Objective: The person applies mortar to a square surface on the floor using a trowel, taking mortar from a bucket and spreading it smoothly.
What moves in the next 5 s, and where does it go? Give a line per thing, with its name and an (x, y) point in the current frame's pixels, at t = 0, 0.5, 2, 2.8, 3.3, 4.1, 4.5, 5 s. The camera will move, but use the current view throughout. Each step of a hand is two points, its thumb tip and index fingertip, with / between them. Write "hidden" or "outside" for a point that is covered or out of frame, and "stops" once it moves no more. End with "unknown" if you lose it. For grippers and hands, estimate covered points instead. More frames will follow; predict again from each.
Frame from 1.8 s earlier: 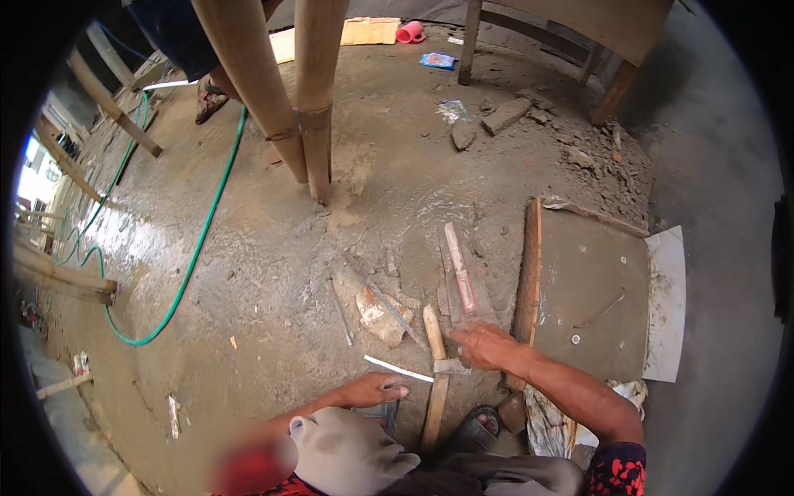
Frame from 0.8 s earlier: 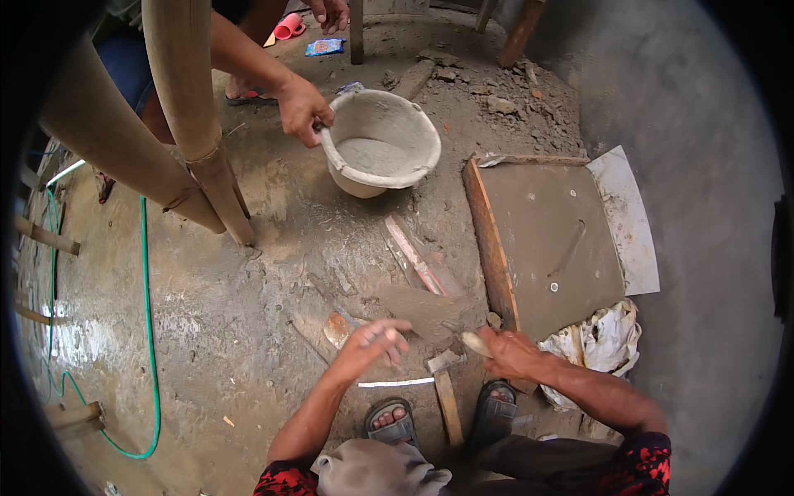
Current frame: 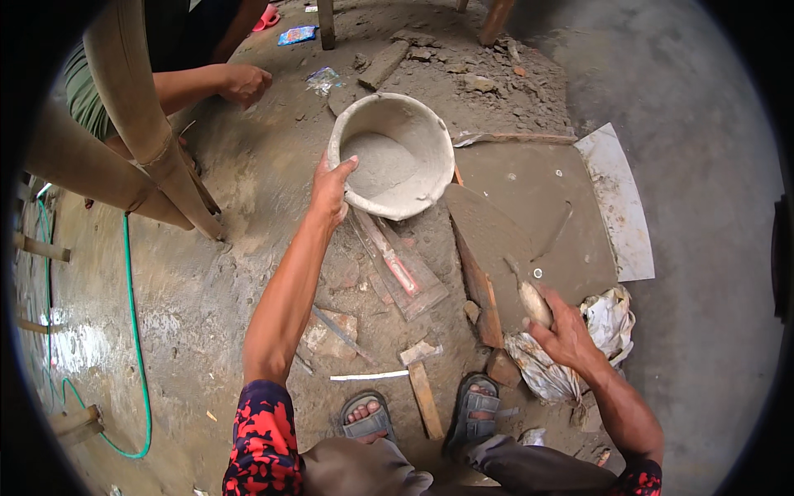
pointed trowel with wooden handle: (501, 248) (428, 220) (574, 289) (593, 242) (571, 220) (567, 197) (598, 204) (613, 231)
cement-coated gray bucket: (391, 156) (397, 210) (430, 290) (409, 303) (414, 303) (409, 307) (403, 304) (393, 302)
left hand: (355, 158)/(344, 142) (382, 211)/(360, 165) (348, 301)/(336, 271) (325, 318)/(315, 288) (326, 320)/(317, 291) (326, 324)/(316, 293) (324, 322)/(315, 290) (317, 320)/(301, 291)
right hand: (532, 322)/(535, 287) (467, 259)/(462, 229) (575, 333)/(576, 311) (597, 272)/(596, 263) (582, 249)/(580, 240) (580, 221)/(583, 216) (605, 229)/(609, 222) (613, 257)/(617, 245)

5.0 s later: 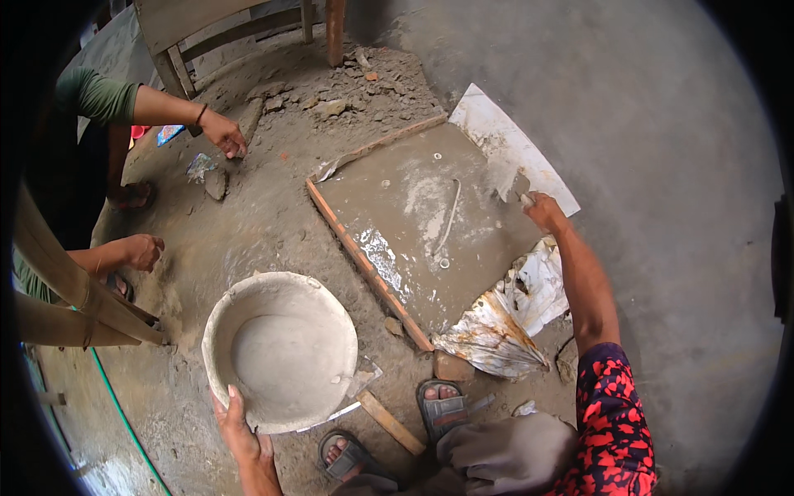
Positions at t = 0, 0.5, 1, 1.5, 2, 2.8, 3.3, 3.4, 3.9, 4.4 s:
pointed trowel with wooden handle: (511, 186) (500, 173) (335, 301) (348, 354) (351, 346) (531, 225) (506, 197) (500, 186) (486, 152) (498, 154)
cement-coated gray bucket: (280, 353) (274, 355) (291, 347) (309, 365) (321, 346) (301, 353) stops
left hand: (233, 387)/(222, 367) (232, 389)/(221, 367) (274, 375)/(241, 342) (278, 392)/(254, 359) (276, 381)/(259, 356) (245, 387)/(239, 366) (245, 387)/(236, 368) (246, 387)/(236, 366) (244, 392)/(238, 375) (242, 391)/(237, 374)
right hand: (525, 211)/(527, 196) (516, 204)/(518, 188) (407, 328)/(384, 300) (406, 360)/(382, 341) (422, 359)/(398, 336) (542, 251)/(538, 245) (519, 215)/(515, 213) (511, 202)/(508, 200) (492, 167)/(491, 168) (507, 170)/(508, 168)

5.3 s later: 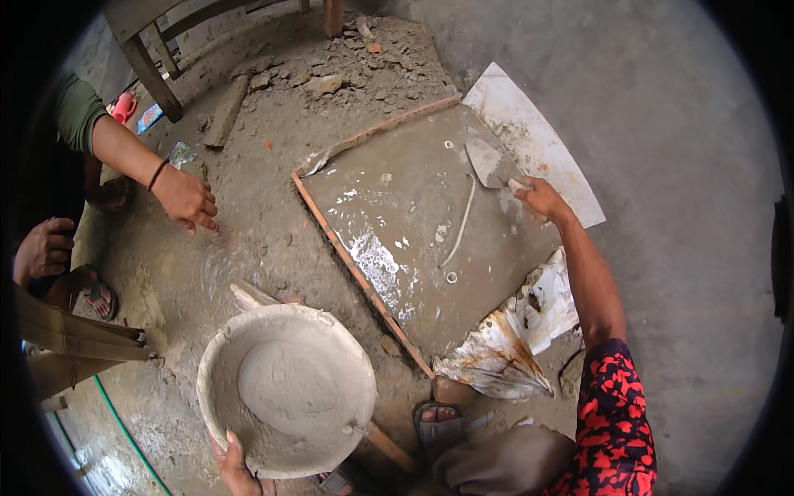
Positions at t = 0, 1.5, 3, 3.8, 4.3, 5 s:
pointed trowel with wooden handle: (495, 172) (330, 357) (556, 260) (576, 257) (544, 268) (513, 298)
cement-coated gray bucket: (287, 391) (282, 413) (295, 391) stops
left hand: (229, 434)/(221, 408) (269, 440)/(232, 394) (238, 428)/(228, 398) stops
right hand: (518, 193)/(517, 183) (411, 384)/(386, 355) (566, 289)/(563, 278) (580, 281)/(577, 279) (550, 291)/(544, 292) (521, 332)/(514, 322)

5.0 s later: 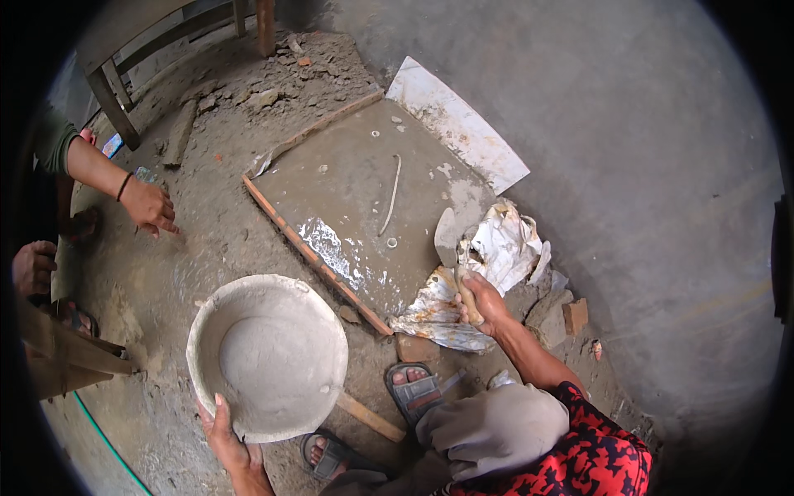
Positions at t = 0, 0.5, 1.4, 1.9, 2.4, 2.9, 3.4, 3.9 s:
pointed trowel with wooden handle: (450, 250) (441, 238) (302, 321) (319, 362) (465, 254) (474, 242) (465, 252) (442, 278)
cement-coated gray bucket: (268, 358) (266, 360) (273, 367) (286, 364) (253, 363) stops
left hand: (216, 398)/(207, 375) (218, 399)/(207, 376) (260, 396)/(227, 363) (257, 402)/(232, 371) (216, 401)/(201, 384) stops
right hand: (464, 279)/(457, 274) (467, 266)/(457, 262) (377, 338)/(351, 315) (398, 368)/(376, 348) (492, 298)/(487, 281) (495, 274)/(492, 267) (490, 291)/(486, 279) (477, 320)/(473, 302)

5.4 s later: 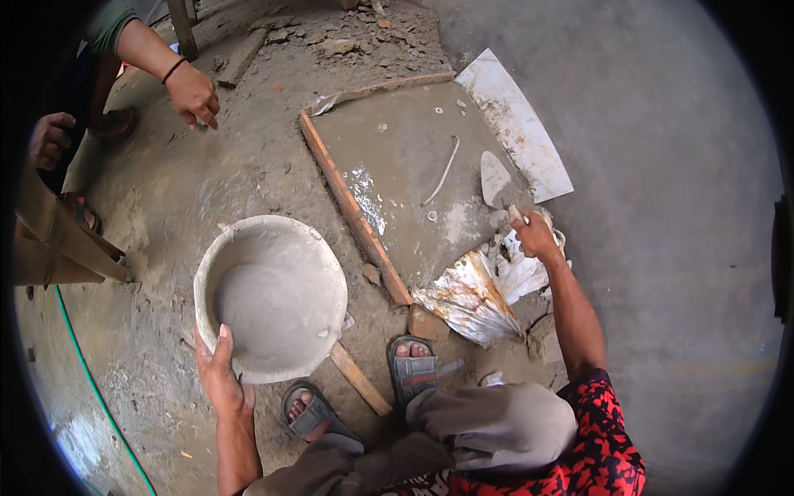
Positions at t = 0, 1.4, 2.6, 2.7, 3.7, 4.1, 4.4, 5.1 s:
pointed trowel with wooden handle: (500, 190) (453, 209) (449, 282) (458, 282) (447, 234) (434, 199) (450, 220) (491, 205)
left hand: (223, 328)/(209, 307) (237, 328)/(218, 300) (226, 337)/(209, 313) (227, 336)/(209, 311) (223, 343)/(206, 315) stops
right hand: (514, 224)/(518, 212) (498, 281)/(495, 250) (495, 336)/(487, 308) (499, 336)/(492, 309) (484, 278)/(482, 258) (466, 244)/(466, 225) (488, 255)/(488, 239) (508, 246)/(512, 231)

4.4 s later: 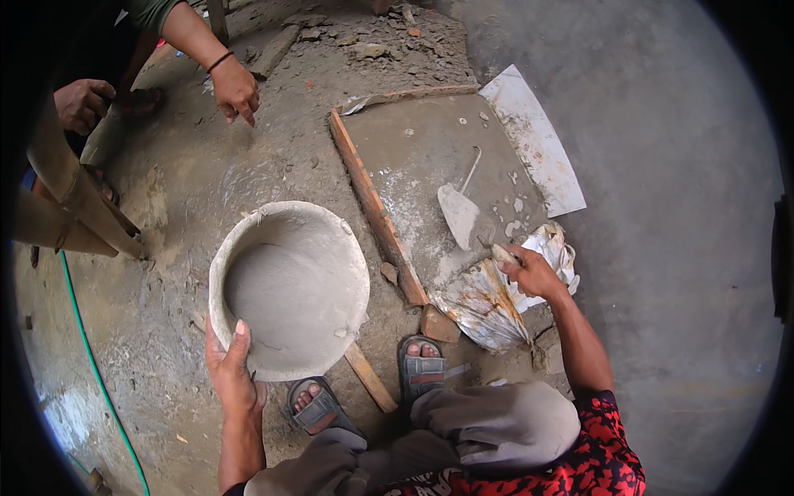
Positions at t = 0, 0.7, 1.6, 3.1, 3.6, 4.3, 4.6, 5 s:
pointed trowel with wooden handle: (470, 226) (510, 215) (545, 180) (520, 158) (530, 126) (327, 280) (312, 317) (348, 312)
left hand: (242, 325)/(223, 298) (245, 322)/(225, 296) (245, 322)/(227, 296) (245, 324)/(225, 305) (243, 323)/(223, 302) (266, 327)/(235, 281) (269, 332)/(239, 284) (254, 321)/(235, 293)
right hand: (504, 262)/(504, 247) (523, 255)/(527, 241) (548, 211)/(554, 200) (538, 177)/(529, 178) (543, 173)/(535, 162) (392, 305)/(368, 279) (376, 335)/(348, 315) (418, 342)/(397, 318)

